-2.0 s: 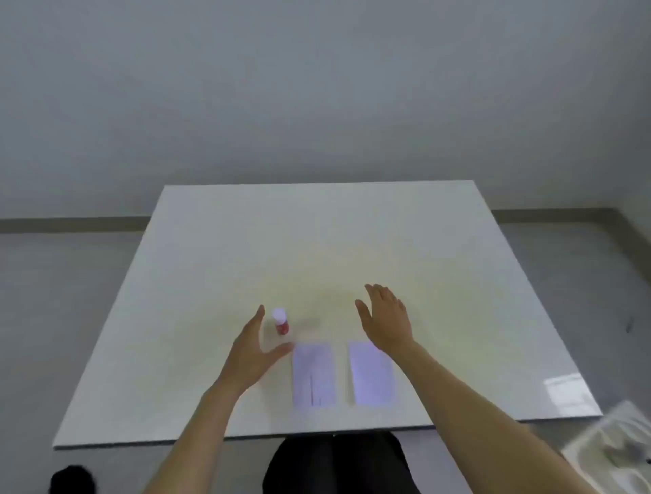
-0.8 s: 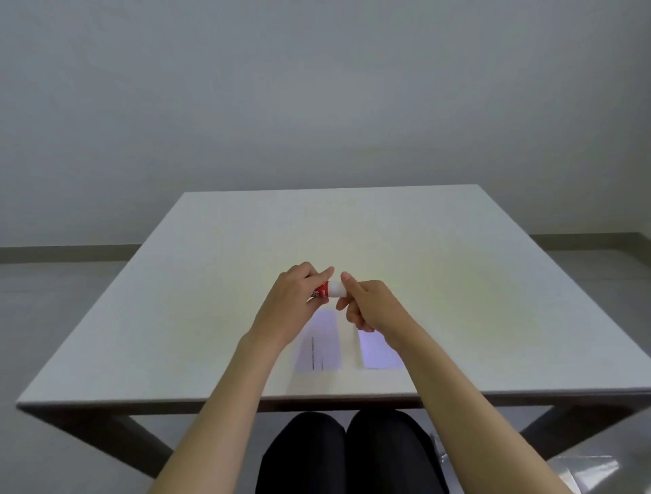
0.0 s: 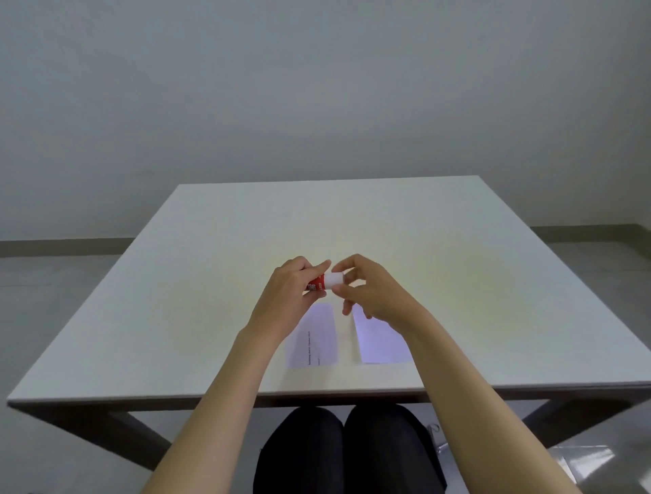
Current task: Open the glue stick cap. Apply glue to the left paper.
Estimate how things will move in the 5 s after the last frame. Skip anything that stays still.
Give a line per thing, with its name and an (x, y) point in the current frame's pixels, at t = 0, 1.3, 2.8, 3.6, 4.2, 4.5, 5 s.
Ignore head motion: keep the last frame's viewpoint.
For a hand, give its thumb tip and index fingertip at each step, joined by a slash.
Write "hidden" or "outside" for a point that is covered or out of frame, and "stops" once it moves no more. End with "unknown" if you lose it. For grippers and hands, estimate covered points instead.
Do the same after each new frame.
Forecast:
red glue stick: (316, 283) (297, 279) (333, 277) (328, 284) (321, 276) (362, 284) (325, 311)
white glue stick cap: (334, 279) (400, 266) (395, 265) stops
left hand: (323, 286)/(331, 255) (301, 272)/(296, 271) (327, 269)/(330, 265) (325, 278)/(326, 271) (324, 276)/(323, 266) (297, 329)/(292, 291) (301, 354)/(303, 300)
right hand: (332, 280)/(335, 275) (403, 274)/(397, 257) (360, 261)/(352, 303) (354, 268)/(350, 310) (336, 278)/(320, 282) (367, 275)/(365, 282) (314, 312)/(312, 306)

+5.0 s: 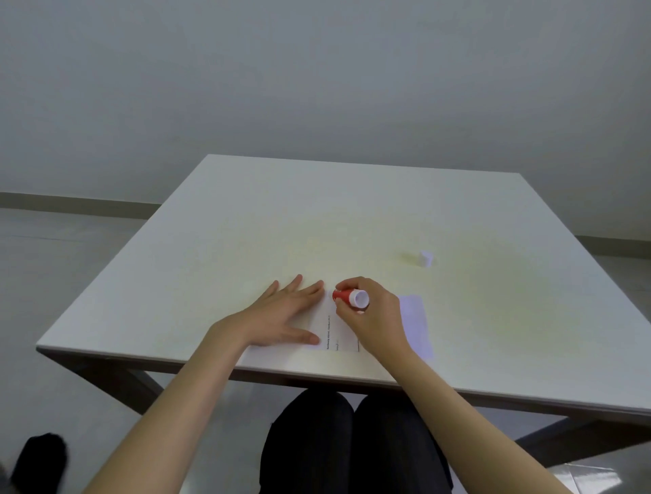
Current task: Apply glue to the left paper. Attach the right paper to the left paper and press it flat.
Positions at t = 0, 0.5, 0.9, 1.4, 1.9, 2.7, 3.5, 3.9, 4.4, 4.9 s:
red glue stick: (350, 297) (346, 296) (362, 294) (369, 294) (373, 317) (360, 293) (361, 286) (335, 285) (287, 236) (285, 240)
left hand: (320, 338)/(326, 284) (320, 337)/(326, 285) (319, 338)/(324, 285) (320, 338)/(324, 284) (320, 339)/(324, 283) (320, 341)/(324, 284) (324, 321)/(315, 262) (349, 288)/(349, 277) (298, 235)/(295, 237) (296, 240)/(280, 229)
right hand: (339, 297)/(337, 291) (333, 297)/(331, 293) (345, 295)/(345, 292) (355, 297)/(352, 292) (360, 323)/(355, 319) (346, 297)/(344, 293) (370, 286)/(367, 284) (345, 285)/(330, 277) (307, 345)/(311, 332) (310, 367)/(329, 356)

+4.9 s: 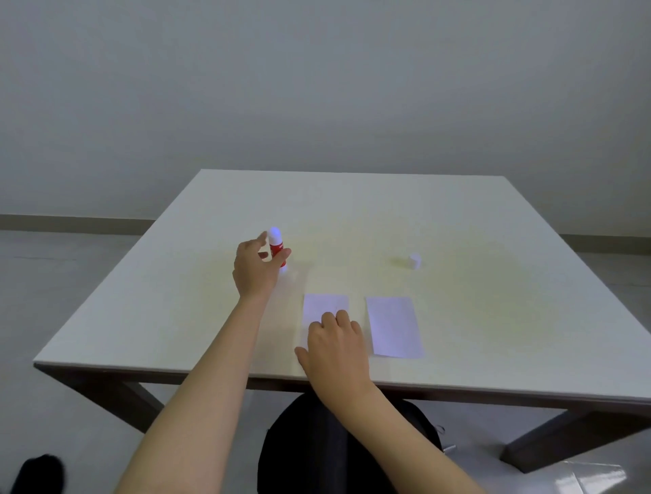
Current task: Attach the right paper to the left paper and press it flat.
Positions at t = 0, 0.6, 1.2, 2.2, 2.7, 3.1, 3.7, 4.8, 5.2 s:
paper slip with printed lines: (325, 309) (311, 307) (387, 284) (403, 323) (402, 326) (402, 327) (402, 329) (396, 329) (389, 327)
left hand: (288, 248)/(272, 238) (263, 247)/(223, 237) (341, 291)/(346, 295) (367, 315)/(349, 295) (368, 317)/(351, 297) (369, 318)/(353, 298) (371, 324)/(355, 302) (392, 334)/(355, 281) (390, 328)/(346, 276)
right hand: (304, 371)/(322, 358) (315, 350)/(314, 342) (413, 284)/(407, 291) (422, 323)/(425, 334) (422, 329)/(423, 335) (424, 330)/(425, 336) (425, 332)/(426, 336) (423, 328)/(419, 309) (411, 324)/(409, 305)

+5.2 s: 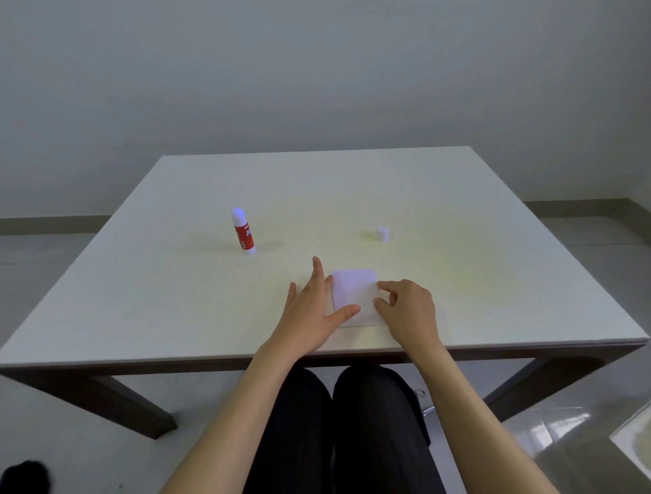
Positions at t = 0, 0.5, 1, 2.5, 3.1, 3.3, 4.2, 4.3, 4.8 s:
paper slip with printed lines: (357, 297) (336, 296) (316, 291) stops
left hand: (358, 298)/(313, 252) (344, 298)/(304, 250) (319, 312)/(322, 269) (321, 316)/(320, 270) (320, 315)/(320, 268) stops
right hand: (380, 294)/(378, 276) (362, 293)/(358, 278) (355, 292)/(351, 282) (321, 334)/(341, 285) (307, 351)/(314, 296) (328, 340)/(335, 290) (313, 303)/(329, 264) (316, 302)/(331, 264) (311, 316)/(325, 272)

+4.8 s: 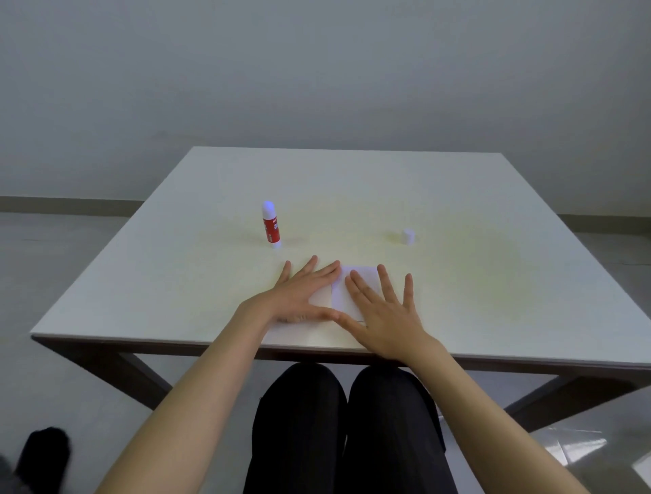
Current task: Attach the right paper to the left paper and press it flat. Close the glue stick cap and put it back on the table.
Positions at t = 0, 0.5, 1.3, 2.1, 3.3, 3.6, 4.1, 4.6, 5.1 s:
red glue stick: (272, 226) (272, 226) (272, 226) (272, 226) (331, 232) (333, 231) (336, 236) stops
left hand: (341, 312)/(340, 263) (342, 312)/(342, 263) (342, 312)/(340, 263) (334, 295)/(331, 251) (330, 230)/(339, 219) (330, 224)/(337, 216) (345, 228)/(331, 228) stops
right hand: (335, 313)/(349, 270) (322, 330)/(334, 280) (341, 297)/(362, 260) (320, 314)/(347, 268) (357, 250)/(357, 228) (348, 243)/(330, 258) (359, 233)/(343, 253) (352, 241)/(353, 251) (338, 254)/(357, 255)

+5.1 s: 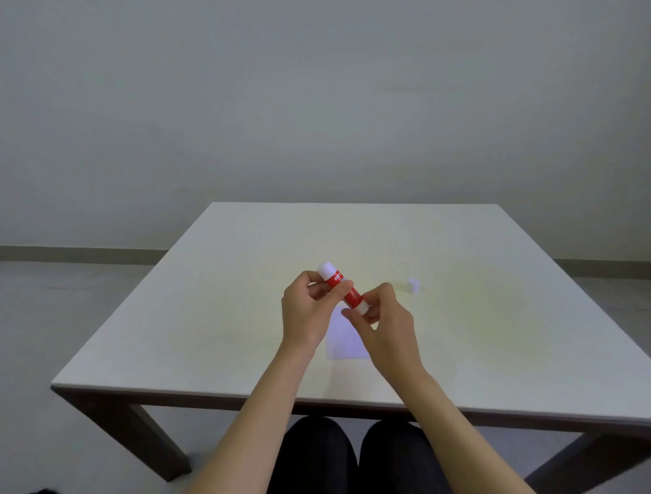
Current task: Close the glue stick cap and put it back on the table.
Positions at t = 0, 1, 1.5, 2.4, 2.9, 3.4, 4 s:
red glue stick: (344, 288) (307, 285) (320, 287) (329, 294) (298, 259) (297, 278) (297, 279)
white glue stick cap: (414, 285) (374, 278) (355, 275) (350, 284) (294, 239) (294, 259) (295, 260)
left hand: (350, 282)/(335, 280) (314, 294)/(316, 272) (326, 295)/(327, 278) (337, 294)/(343, 286) (293, 253)/(295, 253) (292, 271)/(295, 272) (301, 285)/(299, 277)
right hand: (346, 306)/(364, 306) (414, 294)/(406, 277) (358, 280)/(355, 264) (349, 279)/(353, 284) (375, 307)/(371, 285) (367, 306)/(360, 289) (367, 311)/(357, 300)

